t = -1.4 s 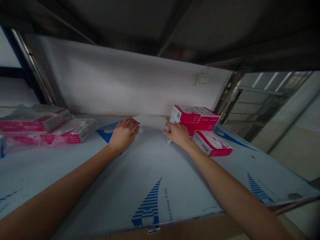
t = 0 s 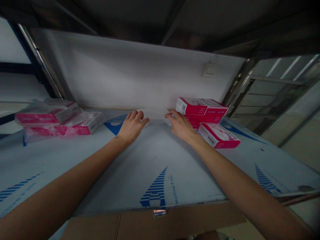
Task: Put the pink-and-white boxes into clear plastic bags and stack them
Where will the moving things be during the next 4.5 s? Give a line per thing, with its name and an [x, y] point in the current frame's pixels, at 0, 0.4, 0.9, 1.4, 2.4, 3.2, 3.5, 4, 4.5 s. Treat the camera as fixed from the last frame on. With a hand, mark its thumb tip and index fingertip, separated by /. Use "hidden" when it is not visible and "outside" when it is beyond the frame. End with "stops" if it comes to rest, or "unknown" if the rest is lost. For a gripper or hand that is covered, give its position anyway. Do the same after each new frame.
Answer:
pink-and-white box: [219, 135] [219, 135] [219, 135] [219, 135] [219, 135] [219, 135] [217, 134] [171, 108] [173, 115]
clear plastic bag: [155, 117] [156, 122] [156, 121] [156, 122] [154, 125] [169, 139] [159, 145] stops
left hand: [139, 122]/[147, 121] [141, 123]/[146, 120] [141, 123]/[147, 120] [133, 121]/[145, 112] [138, 128]/[140, 117] [161, 143]/[157, 140] [168, 143]/[164, 142] [150, 106]/[155, 100] [149, 126]/[154, 109]
right hand: [177, 124]/[166, 118] [165, 123]/[168, 126] [176, 123]/[165, 112] [175, 126]/[166, 113] [169, 130]/[166, 120] [202, 124]/[203, 123] [217, 141]/[221, 127] [186, 135]/[177, 103] [180, 120]/[179, 104]

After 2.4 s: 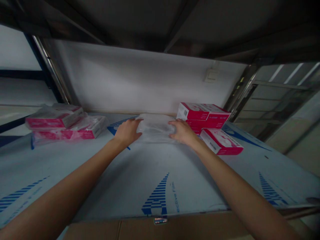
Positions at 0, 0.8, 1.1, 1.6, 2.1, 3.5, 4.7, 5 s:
pink-and-white box: [222, 141] [222, 141] [219, 140] [173, 117] [174, 123] [163, 145] stops
clear plastic bag: [155, 130] [170, 146] [161, 151] [161, 151] [161, 151] [163, 144] [160, 141] [160, 141]
left hand: [140, 133]/[142, 121] [163, 149]/[159, 146] [169, 149]/[165, 148] [153, 114]/[157, 107] [151, 132]/[156, 116] [149, 136]/[143, 138] [160, 123]/[159, 125] [156, 130]/[154, 125]
right hand: [171, 135]/[168, 125] [204, 130]/[204, 129] [219, 147]/[223, 133] [188, 142]/[178, 111] [182, 127]/[181, 111] [186, 133]/[174, 120] [162, 129]/[163, 131] [161, 131]/[158, 128]

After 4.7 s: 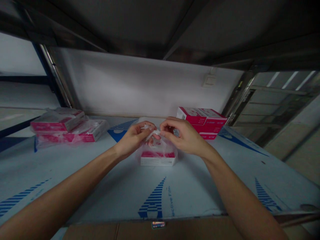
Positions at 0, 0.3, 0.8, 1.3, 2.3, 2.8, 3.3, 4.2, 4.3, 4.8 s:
pink-and-white box: [158, 153] [158, 153] [158, 153] [159, 153] [84, 122] stops
clear plastic bag: [157, 147] [157, 146] [160, 147] [159, 149] [88, 120] [86, 118] stops
left hand: [157, 130]/[156, 131] [154, 135]/[151, 131] [156, 152]/[156, 153] [150, 163]/[155, 160] [56, 126]/[63, 121] [77, 132]/[83, 120] [148, 159]/[157, 151] [158, 149]/[164, 143] stops
right hand: [159, 135]/[160, 137] [158, 137]/[156, 134] [158, 131]/[160, 129] [160, 144]/[154, 132] [68, 114]/[93, 110] [61, 171]/[65, 153] [157, 222]/[160, 213] [156, 226]/[159, 219] [156, 226]/[160, 218] [158, 225]/[160, 215]

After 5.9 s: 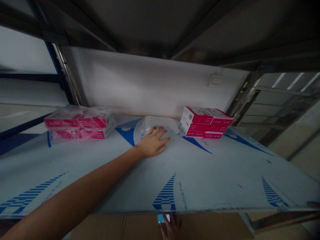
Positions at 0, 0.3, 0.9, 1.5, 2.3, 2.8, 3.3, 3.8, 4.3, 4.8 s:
right hand: [160, 223]/[162, 213] [160, 223]/[162, 215] [161, 222]/[164, 217] [162, 221]/[164, 217] [163, 219]/[163, 217] [161, 223]/[163, 217] [161, 223]/[163, 217] [161, 221]/[164, 217] [161, 220]/[163, 216] [168, 227]/[164, 217]

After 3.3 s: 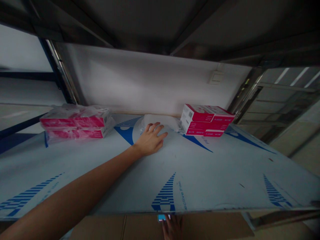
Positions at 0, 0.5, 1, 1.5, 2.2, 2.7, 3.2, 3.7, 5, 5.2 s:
clear plastic bag: hidden hidden hidden hidden hidden hidden [159, 122] [162, 123] [162, 129] [164, 130]
left hand: [162, 140]/[167, 135] [162, 140]/[167, 135] [162, 140]/[167, 135] [162, 141]/[167, 135] [163, 141]/[167, 134] [159, 135]/[164, 126] [157, 134]/[157, 128] [156, 134]/[157, 127] [149, 127]/[157, 122] [149, 128]/[157, 126]
right hand: [161, 221]/[163, 215] [162, 218]/[165, 214] [161, 218]/[163, 214] [168, 224]/[165, 214] [164, 213]/[161, 210] unknown

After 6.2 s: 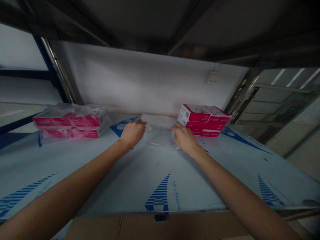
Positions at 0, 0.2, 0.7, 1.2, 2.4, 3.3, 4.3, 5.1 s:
pink-and-white box: [194, 113] [194, 113] [194, 113] [194, 113] [192, 112] [178, 119] [173, 138] [167, 146]
clear plastic bag: [160, 135] [160, 132] [164, 149] [170, 149] [170, 150] [170, 150] [170, 150] [166, 148]
left hand: [143, 127]/[146, 124] [137, 129]/[150, 118] [148, 154]/[151, 139] [156, 152]/[151, 138] [164, 131]/[168, 120] [159, 130]/[159, 112] [164, 132]/[164, 118] [161, 138]/[157, 138]
right hand: [177, 134]/[170, 131] [178, 135]/[170, 128] [184, 156]/[173, 140] [180, 145]/[174, 138] [197, 120]/[191, 108] [185, 128]/[186, 112] [185, 139]/[178, 119] [183, 137]/[178, 128]

